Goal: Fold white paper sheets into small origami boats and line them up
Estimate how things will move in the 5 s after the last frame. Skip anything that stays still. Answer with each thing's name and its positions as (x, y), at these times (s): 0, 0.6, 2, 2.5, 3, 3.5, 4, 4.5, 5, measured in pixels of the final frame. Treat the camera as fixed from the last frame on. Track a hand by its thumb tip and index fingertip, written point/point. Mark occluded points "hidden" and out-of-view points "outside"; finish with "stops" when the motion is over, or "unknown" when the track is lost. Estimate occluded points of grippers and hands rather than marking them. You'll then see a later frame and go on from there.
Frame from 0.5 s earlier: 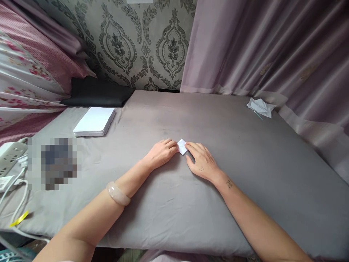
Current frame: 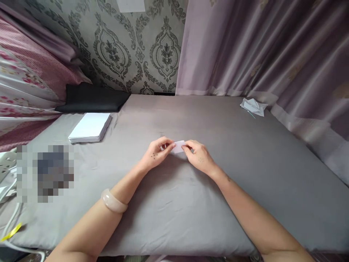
small folded white paper: (178, 146) (177, 152) (176, 155) (177, 153) (176, 154) (178, 155) (179, 155) (180, 151) (181, 151)
left hand: (175, 145)/(175, 147) (173, 150)/(172, 152) (169, 155)/(172, 156) (176, 170)/(175, 155) (177, 162)/(172, 160) (176, 154)/(178, 152) (176, 154)/(177, 153) (181, 155)/(179, 157) (179, 152)/(180, 154)
right hand: (184, 146)/(181, 149) (182, 150)/(181, 153) (186, 157)/(179, 153) (178, 165)/(175, 153) (182, 163)/(179, 154) (183, 156)/(180, 152) (183, 154)/(181, 151) (180, 158)/(180, 150) (181, 154)/(180, 153)

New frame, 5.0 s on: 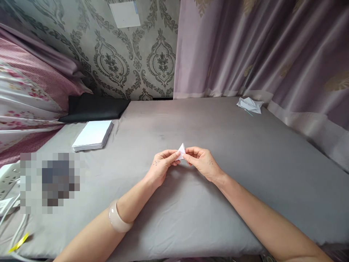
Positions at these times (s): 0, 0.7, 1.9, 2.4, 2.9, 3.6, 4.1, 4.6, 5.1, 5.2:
small folded white paper: (182, 151) (184, 152) (181, 158) (180, 160) (184, 160) (181, 160) (181, 160) (182, 162) (181, 159) (181, 159)
left hand: (180, 153)/(181, 154) (182, 156)/(183, 151) (183, 158)/(179, 158) (180, 159)/(175, 159) (179, 151)/(181, 158) (177, 159)/(180, 158) (180, 156)/(181, 156) (182, 159)/(183, 159) (180, 158)/(180, 159) (179, 157)/(179, 160)
right hand: (182, 155)/(181, 154) (183, 155)/(180, 150) (182, 156)/(179, 158) (181, 158)/(179, 160) (182, 161)/(181, 160) (185, 156)/(182, 159) (188, 151)/(183, 160) (183, 160)/(183, 163) (184, 158)/(183, 159) (184, 157)/(184, 160)

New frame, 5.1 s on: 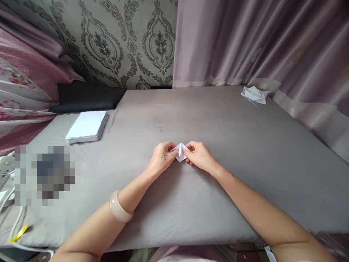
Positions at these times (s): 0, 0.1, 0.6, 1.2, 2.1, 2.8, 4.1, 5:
small folded white paper: (181, 152) (181, 152) (181, 151) (182, 148) (180, 149) (180, 147) (179, 144) (172, 144)
left hand: (179, 151)/(180, 152) (178, 150)/(179, 153) (178, 149)/(179, 149) (179, 142)/(181, 148) (181, 146)/(180, 146) (183, 146)/(178, 148) (174, 144)/(174, 142) (170, 138)/(169, 136)
right hand: (183, 151)/(183, 152) (184, 150)/(183, 152) (184, 151)/(184, 152) (181, 146)/(184, 147) (182, 146)/(183, 147) (187, 140)/(179, 145) (184, 141)/(180, 141) (181, 150)/(174, 149)

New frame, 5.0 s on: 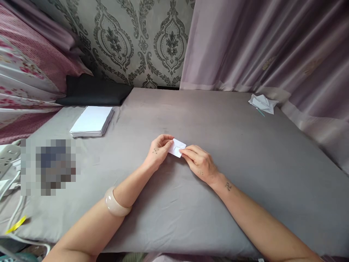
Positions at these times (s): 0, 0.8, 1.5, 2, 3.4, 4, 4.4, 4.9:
small folded white paper: (177, 148) (181, 145) (181, 144) (181, 145) (181, 148) stops
left hand: (175, 141)/(174, 139) (178, 152)/(181, 146) (178, 148)/(180, 151) (176, 148)/(177, 150) (175, 150)/(181, 147) (182, 146)/(183, 144) (180, 144)/(183, 144) (180, 146)/(181, 141)
right hand: (185, 155)/(179, 152) (185, 151)/(180, 149) (187, 149)/(183, 151) (187, 148)/(185, 151) (191, 147)/(183, 147) (190, 143)/(189, 143) (188, 145)/(186, 145) (187, 148)/(185, 141)

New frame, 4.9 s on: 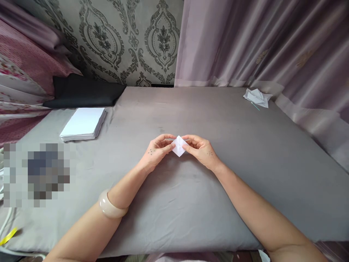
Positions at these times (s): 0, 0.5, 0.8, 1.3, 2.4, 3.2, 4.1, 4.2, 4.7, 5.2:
left hand: (177, 144)/(177, 139) (179, 148)/(179, 144) (177, 146)/(177, 145) (174, 147)/(176, 145) (177, 144)/(175, 139) (175, 146)/(177, 148) (174, 151)/(177, 153) (174, 151)/(176, 154) (173, 163)/(180, 153) (169, 163)/(179, 155)
right hand: (183, 146)/(181, 139) (184, 144)/(183, 143) (184, 146)/(182, 145) (186, 147)/(183, 146) (185, 143)/(184, 136) (185, 147)/(183, 148) (188, 150)/(183, 152) (188, 150)/(183, 153) (189, 156)/(177, 148) (191, 156)/(182, 150)

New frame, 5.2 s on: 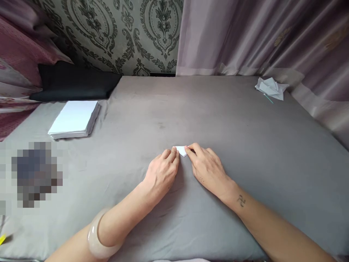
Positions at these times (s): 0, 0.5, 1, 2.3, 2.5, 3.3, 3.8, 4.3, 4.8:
small folded white paper: (182, 151) (184, 150) (185, 148) (186, 151) (186, 152) (185, 162) (188, 157) (190, 166) (187, 157)
left hand: (170, 164)/(181, 154) (173, 155)/(180, 151) (180, 149)/(180, 149) (180, 151)/(178, 148) (181, 152)/(178, 151) (188, 163)/(190, 162) (184, 157)/(182, 159) (187, 167)/(186, 169) (189, 164)/(182, 160)
right hand: (194, 156)/(184, 149) (196, 155)/(190, 149) (195, 146)/(192, 141) (193, 151)/(194, 141) (193, 152)/(192, 142) (190, 161)/(183, 153) (198, 156)/(193, 155) (197, 157)/(195, 159) (190, 159)/(196, 156)

